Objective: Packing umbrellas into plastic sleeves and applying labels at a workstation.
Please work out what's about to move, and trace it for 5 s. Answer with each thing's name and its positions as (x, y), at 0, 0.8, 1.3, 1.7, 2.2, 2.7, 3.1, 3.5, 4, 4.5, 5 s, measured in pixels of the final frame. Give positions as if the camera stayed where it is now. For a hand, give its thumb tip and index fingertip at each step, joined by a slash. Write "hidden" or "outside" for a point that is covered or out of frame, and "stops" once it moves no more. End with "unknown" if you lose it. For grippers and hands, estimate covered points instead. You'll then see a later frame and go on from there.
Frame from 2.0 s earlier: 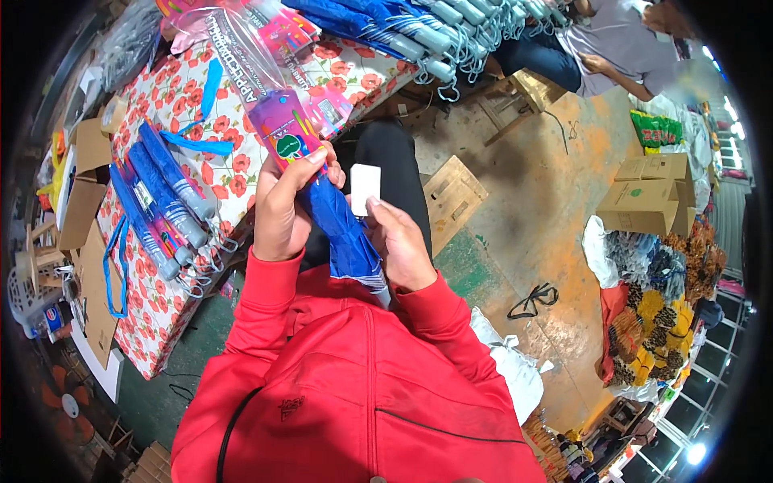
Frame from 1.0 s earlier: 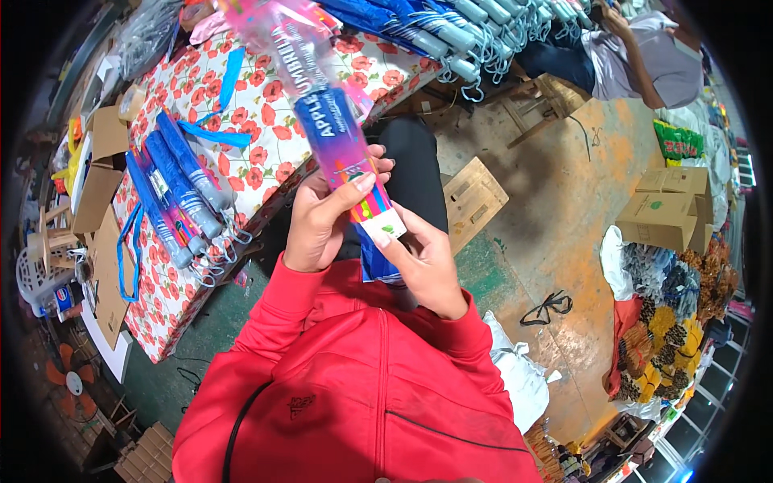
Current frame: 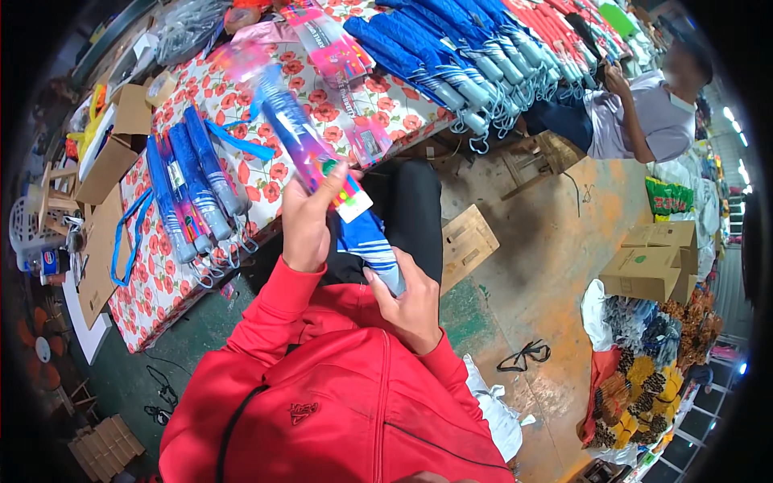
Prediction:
blue folded umbrella: (336, 193) (335, 203) (337, 209) (328, 209) (324, 195) (178, 175) (186, 188) stops
clear and pink plastic sleeve: (296, 135) (302, 160) (312, 172) (309, 180) (318, 190) (176, 172) (185, 185) stops
clear and pink plastic sleeve: (355, 115) (355, 115) (355, 115) (355, 115) (355, 115) (355, 115) (355, 115) (364, 120) (412, 172) (384, 234) (437, 233)
left hand: (341, 174)/(336, 160) (361, 214)/(355, 198) (352, 217)/(353, 202) (330, 204)/(337, 185) (341, 245)/(333, 219) (190, 237)/(163, 219) (249, 203)/(245, 188) (372, 167)/(366, 139) (377, 188)/(387, 180) (365, 183)/(372, 180) (395, 290)/(403, 281)
right hand: (379, 274)/(386, 259) (366, 273)/(373, 265) (369, 277)/(383, 258) (369, 306)/(368, 284) (353, 300)/(354, 282) (336, 307)/(341, 292) (340, 300)/(346, 287) (355, 298)/(361, 282) (401, 266)/(435, 237) (395, 290)/(388, 280) (430, 263)/(418, 257)

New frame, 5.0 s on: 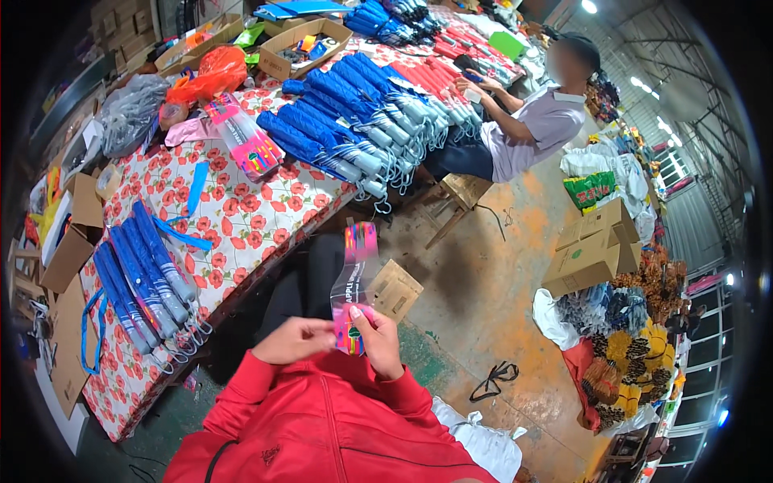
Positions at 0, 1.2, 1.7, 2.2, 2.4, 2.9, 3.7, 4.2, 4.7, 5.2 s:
clear and pink plastic sleeve: (354, 287) (321, 251) (315, 243) (303, 235) (306, 229) (301, 237) (217, 207) (221, 207) (239, 195) (226, 186)
blue folded umbrella: hidden (330, 134) (330, 134) (330, 134) (330, 134) (323, 131) (325, 273) (308, 291) (316, 281) (289, 277)
left hand: (330, 340)/(336, 333) (319, 306)/(331, 297) (311, 296)/(320, 289) (309, 281)/(316, 282) (310, 274)/(317, 277) (299, 278)/(307, 278) (208, 197)/(219, 195) (200, 207)/(210, 201) (244, 212)/(240, 198) (227, 206)/(225, 187)
right hand: (353, 313)/(343, 310) (345, 299)/(346, 302) (341, 284)/(340, 286) (371, 185)/(374, 172) (364, 156)/(366, 138) (340, 183)/(347, 180) (373, 355)/(382, 334) (364, 357)/(370, 335) (359, 352)/(367, 334) (333, 345)/(337, 326)

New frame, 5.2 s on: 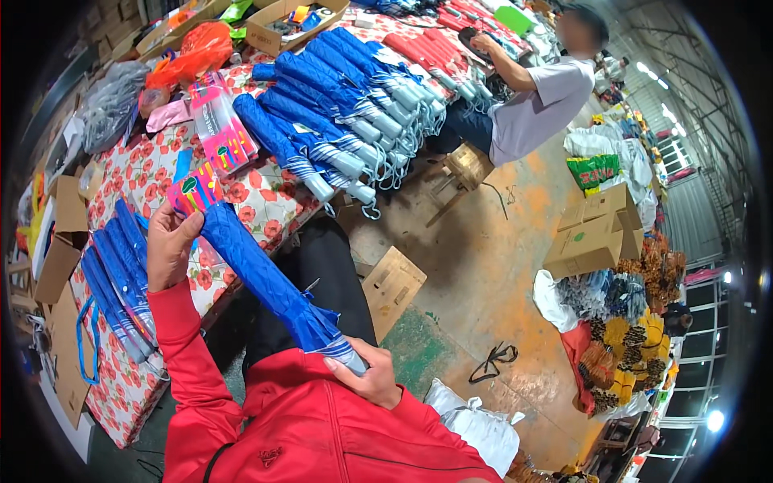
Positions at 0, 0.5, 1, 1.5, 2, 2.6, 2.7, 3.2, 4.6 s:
clear and pink plastic sleeve: (196, 193) (209, 201) (197, 192) (159, 226) (205, 226) (218, 226) (223, 228) (252, 227) (232, 252)
blue folded umbrella: (278, 290) (274, 292) (265, 288) (248, 300) (273, 311) (284, 311) (283, 311) (287, 289) (244, 265)
left hand: (199, 216)/(197, 193) (204, 236)/(211, 207) (210, 239)/(219, 218) (204, 251)/(210, 232) (244, 266)/(248, 247) (256, 260)/(262, 246) (256, 259)/(263, 247) (287, 274)/(294, 261) (281, 302)/(278, 275)
right hand: (331, 362)/(334, 342) (329, 363)/(320, 356) (318, 349)/(306, 349) (296, 342)/(298, 322) (308, 321)/(297, 313) (316, 303)/(306, 288) (310, 309)/(302, 291) (304, 321)/(304, 298) (293, 341)/(302, 320)

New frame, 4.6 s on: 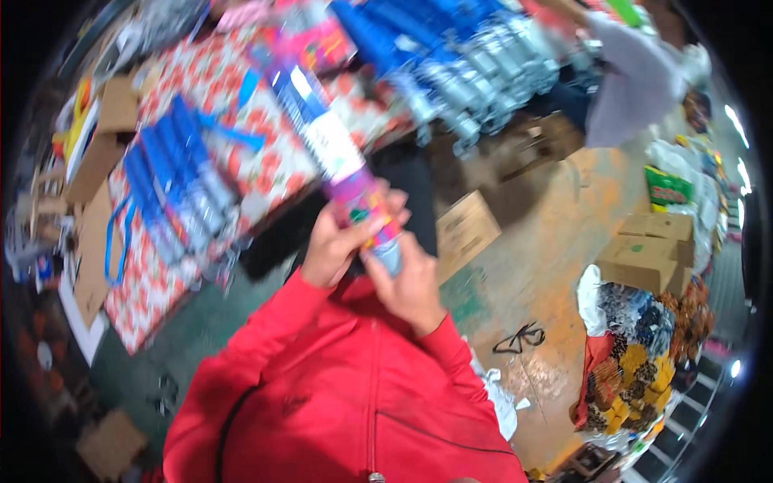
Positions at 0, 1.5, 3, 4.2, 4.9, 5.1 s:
clear and pink plastic sleeve: (326, 145) (139, 178) (155, 193) stops
blue folded umbrella: (336, 163) (141, 183) (157, 196) stops
clear and pink plastic sleeve: hidden (254, 33) (339, 3) (315, 1) (339, 73) (336, 97)
left hand: (372, 216)/(373, 184) (179, 223)/(148, 217) (300, 47)/(300, 52) (278, 42)/(278, 40) (355, 163)/(356, 141) (364, 193)/(366, 172)
right hand: (368, 263)/(384, 241) (332, 286)/(327, 285) (354, 237)/(348, 242) (344, 236)/(337, 244) (399, 189)/(380, 190) (389, 186)/(380, 189)

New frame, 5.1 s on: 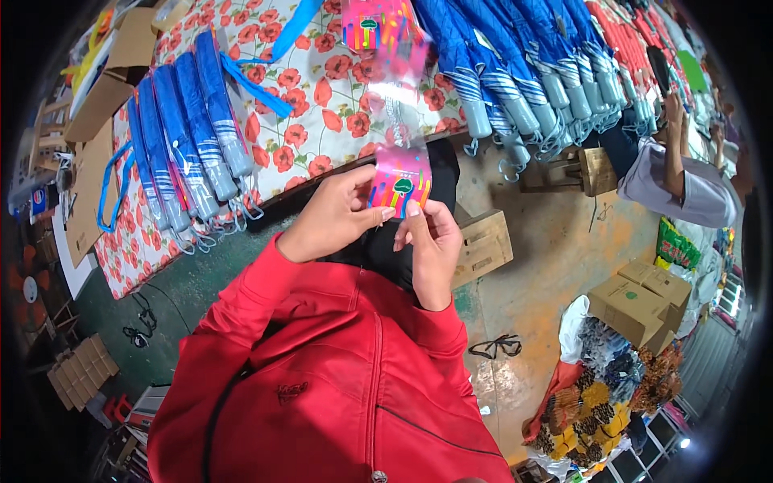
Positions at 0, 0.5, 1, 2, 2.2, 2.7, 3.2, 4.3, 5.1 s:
clear and pink plastic sleeve: (397, 121) (351, 146) (262, 191) (128, 179) (138, 183) (163, 193) (157, 172) (171, 175) (127, 239)
blue folded umbrella: (453, 58) (453, 58) (440, 52) (378, 217) (380, 216) (384, 218) (360, 218) (355, 223) (361, 230)
left hand: (389, 210)/(396, 186) (370, 218)/(382, 208) (342, 215)/(364, 202) (230, 91)/(261, 91) (218, 101)/(254, 94) (244, 98)/(268, 94) (236, 92)/(253, 109) (223, 111)/(240, 99) (198, 127)/(223, 115)
right hand: (418, 208)/(406, 207) (444, 179)/(449, 170) (437, 132)/(449, 124) (427, 326)/(443, 305) (429, 325)/(448, 304) (424, 319)/(444, 300) (405, 317)/(420, 296) (409, 330)/(425, 311) (416, 330)/(432, 314)

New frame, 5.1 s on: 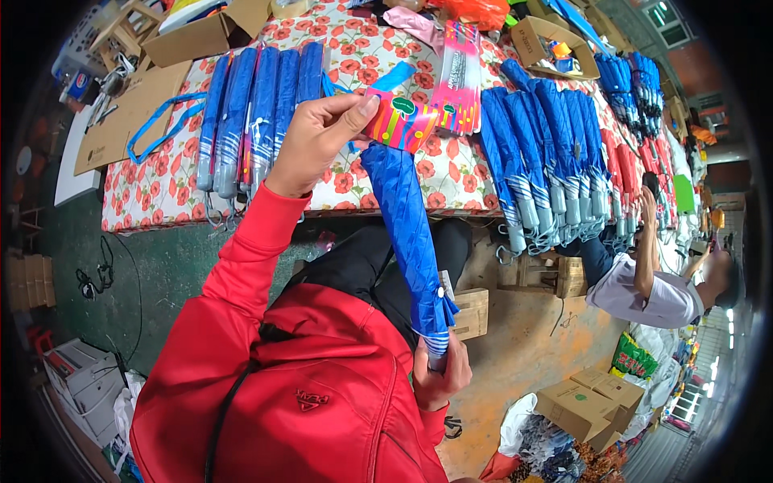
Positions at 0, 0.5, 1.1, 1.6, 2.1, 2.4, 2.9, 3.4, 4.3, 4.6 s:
clear and pink plastic sleeve: (399, 122) (392, 121) (393, 119) (394, 126) (409, 131) (414, 129) (418, 104) (403, 98) (392, 110) (394, 112)
blue folded umbrella: (408, 248) (407, 243) (401, 241) (400, 244) (402, 244) (400, 250) (409, 236) (410, 218) (409, 237) (402, 235)
left hand: (374, 106)/(384, 111) (378, 121)/(377, 130) (396, 125)/(388, 126) (389, 148)/(391, 130) (388, 149)/(403, 131) (379, 158)/(408, 136) (398, 147)/(427, 134) (395, 144)/(423, 138) (403, 166)/(418, 160) (409, 163)/(422, 156)
right hand: (422, 347)/(444, 329) (416, 345)/(439, 329) (407, 339)/(431, 325) (400, 339)/(420, 325) (400, 341)/(398, 328) (411, 340)/(389, 334) (413, 320)/(389, 315) (415, 308)/(401, 300) (428, 319)/(396, 320) (423, 301)/(389, 302)

